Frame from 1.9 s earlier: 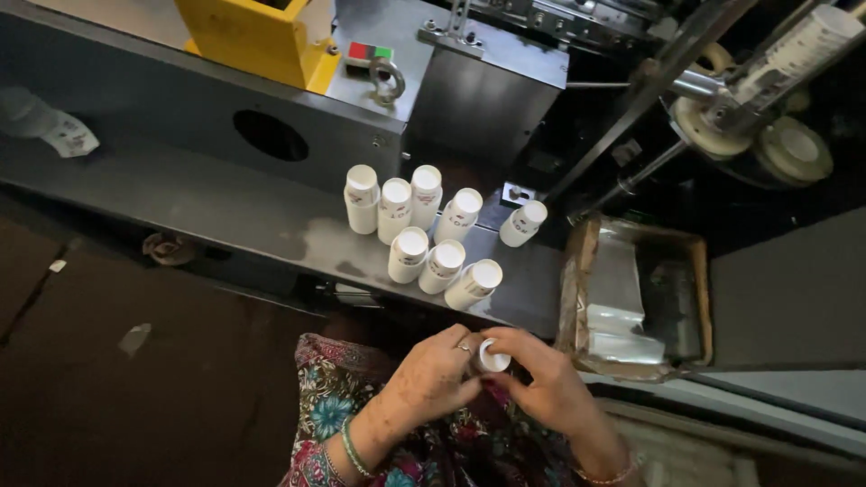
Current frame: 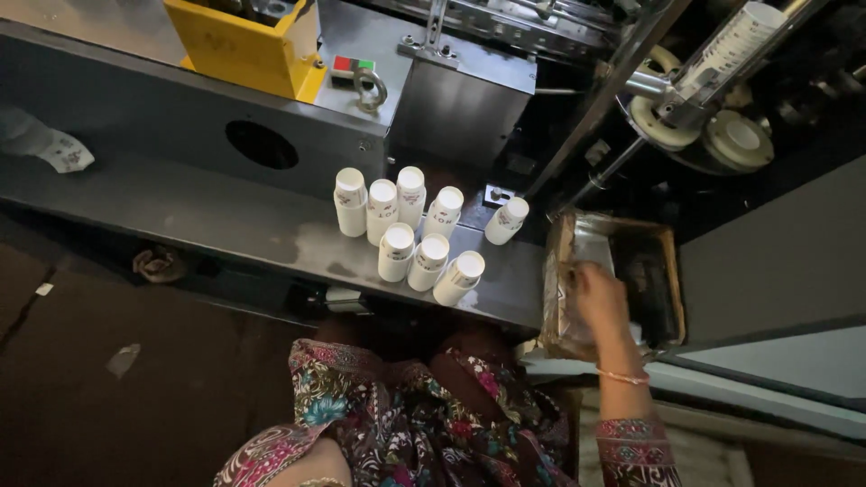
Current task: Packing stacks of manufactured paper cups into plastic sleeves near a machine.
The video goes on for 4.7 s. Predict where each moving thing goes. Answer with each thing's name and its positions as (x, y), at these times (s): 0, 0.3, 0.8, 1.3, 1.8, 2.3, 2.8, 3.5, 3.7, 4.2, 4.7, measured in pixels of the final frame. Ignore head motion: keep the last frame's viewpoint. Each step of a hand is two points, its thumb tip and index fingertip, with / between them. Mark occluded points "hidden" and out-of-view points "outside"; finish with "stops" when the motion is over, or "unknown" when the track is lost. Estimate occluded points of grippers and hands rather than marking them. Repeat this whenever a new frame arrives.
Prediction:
stack of white paper cups: (459, 277) (459, 277) (459, 277) (459, 277) (459, 277) (454, 356) (493, 403) (645, 442) hidden hidden hidden
clear plastic sleeve: (585, 265) (598, 281) (538, 394) (513, 391) (513, 316) (458, 366) (485, 396) (637, 441) hidden hidden hidden
clear plastic sleeve: hidden hidden hidden hidden hidden hidden hidden hidden hidden (591, 282) (552, 351)
right hand: (582, 276)/(580, 269) (618, 298)/(616, 288) (562, 367)/(531, 359) (528, 361)/(502, 364) (499, 304)/(496, 306) (471, 309)/(466, 300) (491, 349)/(497, 340) (611, 396)/(621, 397) (602, 309)/(605, 308) (590, 290)/(592, 281) (580, 341)/(574, 338)

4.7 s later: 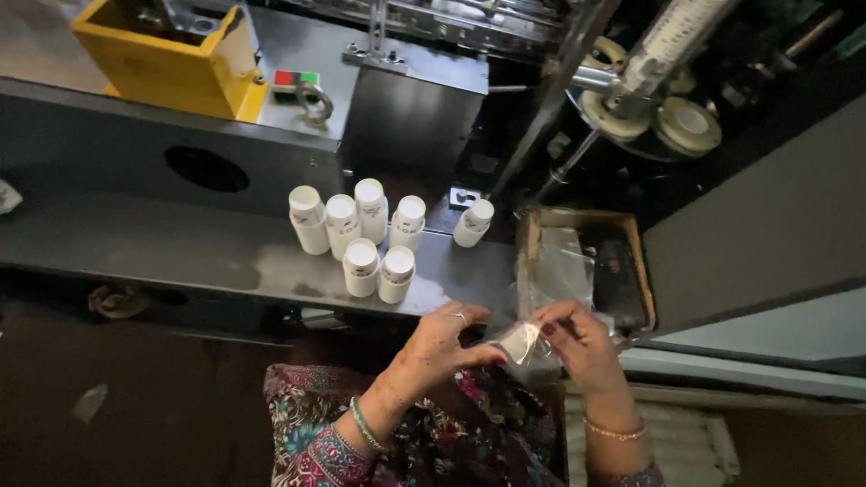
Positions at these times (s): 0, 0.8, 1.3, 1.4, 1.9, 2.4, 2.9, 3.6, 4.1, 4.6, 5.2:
stack of white paper cups: (406, 222) (406, 222) (406, 222) (406, 222) (406, 222) (406, 222) (425, 291) (420, 288) (420, 288) (420, 288) (447, 413)
clear plastic sleeve: (521, 345) (440, 374) (435, 389) (433, 386) (436, 384) (439, 391) (437, 388) (435, 413) (441, 370) (435, 295) (449, 402)
clear plastic sleeve: hidden (475, 300) (507, 290) (544, 266) (570, 284) hidden hidden hidden hidden hidden hidden
left hand: (494, 348)/(481, 311) (423, 338)/(423, 345) (423, 356)/(433, 346) (422, 356)/(432, 348) (425, 358)/(433, 349) (424, 363)/(434, 350) (420, 362)/(428, 353) (424, 358)/(429, 347) (461, 407)/(452, 409) (402, 307)/(406, 299) (422, 326)/(427, 318)
right hand: (548, 332)/(542, 330) (483, 316)/(481, 310) (493, 305)/(492, 301) (541, 283)/(536, 275) (609, 294)/(582, 285) (433, 244)/(430, 228) (435, 296)/(445, 278) (472, 363)/(463, 368) (431, 335)/(438, 341) (442, 275)/(439, 268) (442, 350)/(435, 349)

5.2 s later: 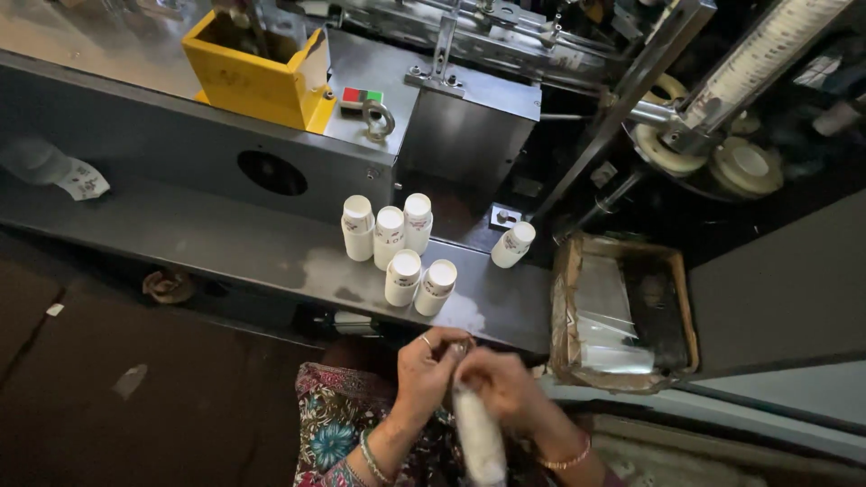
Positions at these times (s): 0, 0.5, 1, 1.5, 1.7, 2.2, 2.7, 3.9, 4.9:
stack of white paper cups: (479, 433) (479, 441) outside hidden hidden hidden hidden hidden hidden
clear plastic sleeve: (478, 422) (478, 433) outside hidden hidden hidden hidden hidden hidden
clear plastic sleeve: hidden hidden hidden (586, 293) (576, 340) (611, 382) (491, 372) (503, 413) (491, 426)
left hand: (457, 342)/(463, 335) (496, 416)/(498, 390) (475, 362)/(479, 364) (501, 342)/(506, 340) (562, 330)/(570, 317) (575, 344)/(571, 345) (466, 332)/(450, 348) (467, 390)/(485, 375) (485, 411)/(480, 407)
right hand: (476, 368)/(469, 366) (503, 419)/(512, 404) (648, 402)/(654, 403) (579, 309)/(580, 304) (594, 335)/(596, 324) (657, 393)/(650, 393) (509, 347)/(503, 344) (498, 318)/(493, 297) (464, 354)/(469, 356)

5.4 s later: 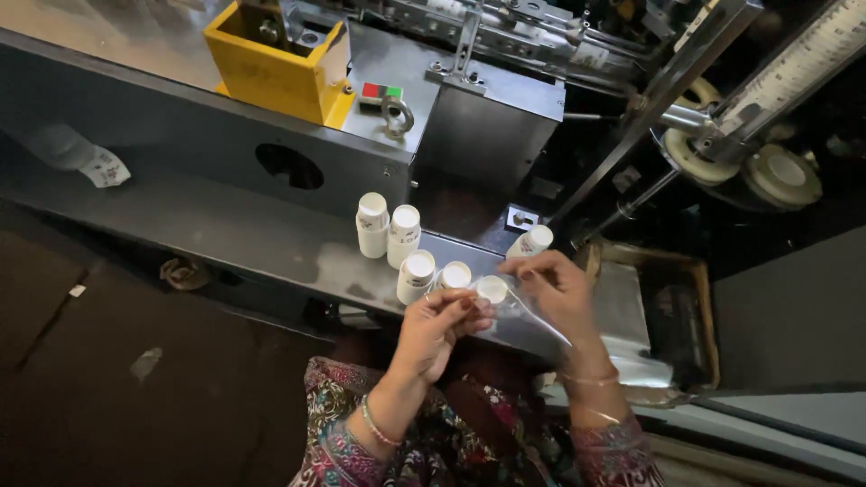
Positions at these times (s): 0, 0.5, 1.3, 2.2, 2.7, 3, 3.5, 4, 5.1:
stack of white paper cups: (490, 296) (476, 370) (480, 461) hidden hidden hidden hidden hidden hidden
stack of white paper cups: (403, 234) (403, 234) (403, 234) (403, 234) (403, 234) (403, 234) (403, 234) (455, 245) (510, 310)
clear plastic sleeve: (521, 314) (482, 380) (481, 452) hidden hidden hidden hidden hidden hidden
clear plastic sleeve: hidden hidden hidden (617, 296) (651, 321) (564, 394) (493, 411) (496, 402) (501, 422)
left hand: (466, 308)/(475, 303) (454, 341)/(456, 336) (521, 433)/(520, 400) (489, 369)/(491, 372) (506, 364)/(511, 364) (534, 367)/(532, 345) (459, 358)/(459, 358) (464, 374)/(461, 377) (450, 376)/(456, 376)
right hand: (518, 276)/(514, 276) (492, 316)/(488, 313) (517, 443)/(532, 420) (604, 322)/(598, 311) (668, 335)/(662, 316) (589, 389)/(583, 385) (452, 267)/(453, 254) (460, 241)/(468, 230) (494, 324)/(506, 303)

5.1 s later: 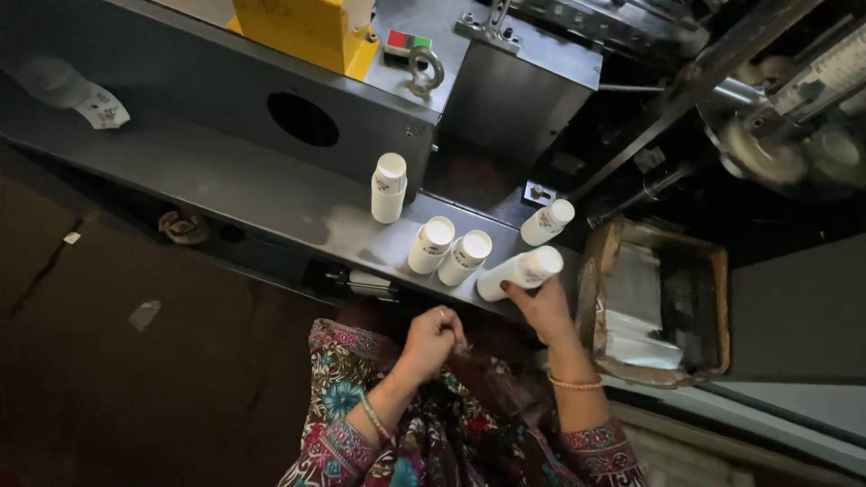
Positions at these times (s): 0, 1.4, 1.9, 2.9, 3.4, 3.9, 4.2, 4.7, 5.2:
stack of white paper cups: (520, 273) (550, 335) (563, 325) (555, 326) (613, 306) (595, 298) (537, 324) stops
clear plastic sleeve: (503, 383) (519, 392) (517, 393) (508, 399) (495, 395) (492, 394) (499, 402) stops
left hand: (455, 336)/(460, 336) (491, 346)/(496, 338) (482, 341)/(490, 342) (474, 322)/(482, 337) (468, 315)/(486, 324) (467, 314)/(484, 324) (481, 318)/(492, 337) (496, 357)/(506, 346) (497, 350)/(506, 341)
right hand: (502, 286)/(516, 266) (540, 347)/(558, 313) (556, 332)/(575, 305) (538, 345)/(549, 304) (583, 317)/(624, 283) (556, 304)/(574, 274) (514, 352)/(518, 314) (523, 346)/(534, 306) (517, 338)/(525, 301)

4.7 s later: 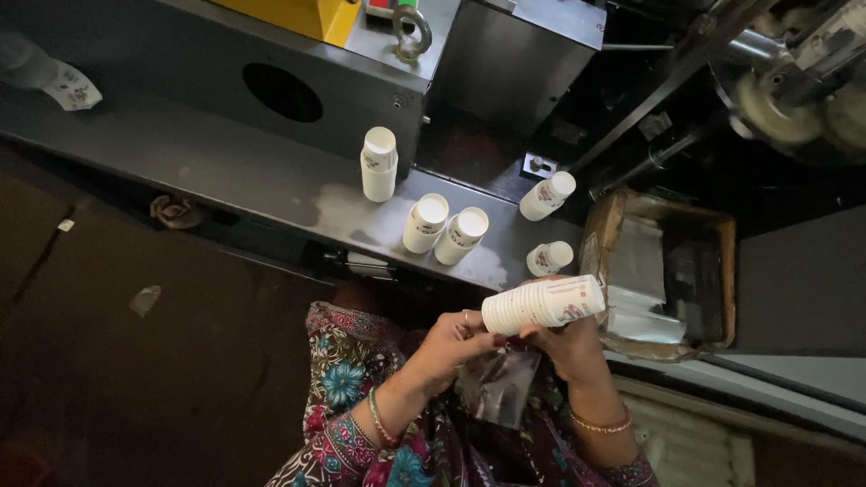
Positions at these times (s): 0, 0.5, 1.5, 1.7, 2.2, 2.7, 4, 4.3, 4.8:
stack of white paper cups: (544, 304) (539, 302) (495, 260) (495, 260) (484, 257) (486, 253) (483, 239) stops
shorter stack of white paper cups: (547, 196) (547, 196) (548, 195) (560, 196) (523, 244) (520, 244) (512, 191) stops
small stack of printed paper cups: (549, 258) (549, 258) (549, 258) (549, 258) hidden hidden (552, 243) (453, 62) (343, 1)
clear plastic sleeve: (498, 384) (499, 381) (478, 374) (478, 371) (475, 350) (480, 340) (467, 367) (449, 357) (443, 341)
left hand: (495, 339)/(506, 327) (496, 331)/(506, 323) (470, 316)/(475, 311) (466, 310)/(472, 306) (475, 281)/(475, 278) (489, 270)/(485, 273) (468, 291)/(455, 306) (454, 290)/(442, 307) (426, 277)/(414, 299)
right hand: (523, 328)/(534, 287) (516, 321)/(525, 282) (533, 203)/(552, 183) (540, 212)/(561, 187) (514, 269)/(506, 227) (511, 271)/(503, 229) (541, 245)/(566, 228) (444, 82)/(476, 33) (389, 117)/(385, 96)

